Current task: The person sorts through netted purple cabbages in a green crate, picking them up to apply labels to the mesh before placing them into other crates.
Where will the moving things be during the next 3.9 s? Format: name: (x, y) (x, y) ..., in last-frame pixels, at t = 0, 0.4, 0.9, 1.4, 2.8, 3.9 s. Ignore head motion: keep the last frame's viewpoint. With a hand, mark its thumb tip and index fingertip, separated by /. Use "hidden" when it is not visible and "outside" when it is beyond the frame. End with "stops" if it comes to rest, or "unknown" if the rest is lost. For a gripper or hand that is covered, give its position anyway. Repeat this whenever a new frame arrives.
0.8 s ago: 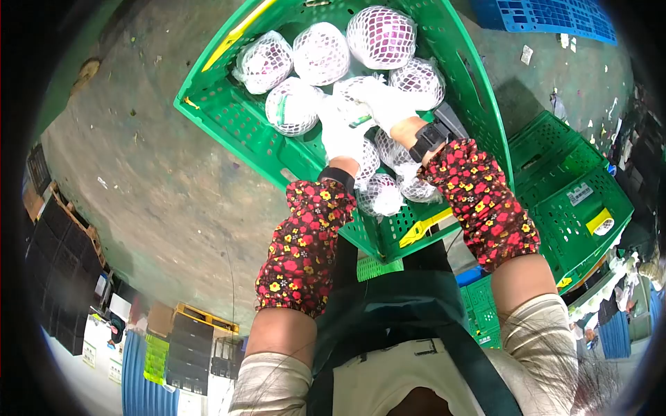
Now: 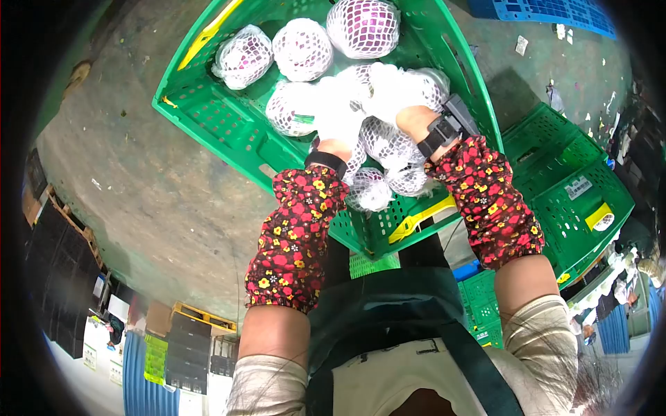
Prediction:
purple cabbage in white mesh: (359, 89) (365, 86) (375, 87) (373, 90) (372, 96) (372, 96)
purple cabbage in white mesh: (426, 92) (426, 92) (426, 92) (426, 92) (489, 110) (471, 120)
left hand: (367, 109)/(348, 77) (370, 104)/(354, 69) (386, 104)/(367, 59) (390, 100)/(382, 62) (450, 111)/(436, 71) (431, 132)/(446, 106)
right hand: (354, 91)/(373, 79) (366, 93)/(380, 79) (384, 79)/(395, 71) (392, 97)/(400, 85) (449, 133)/(446, 137) (432, 145)/(433, 134)

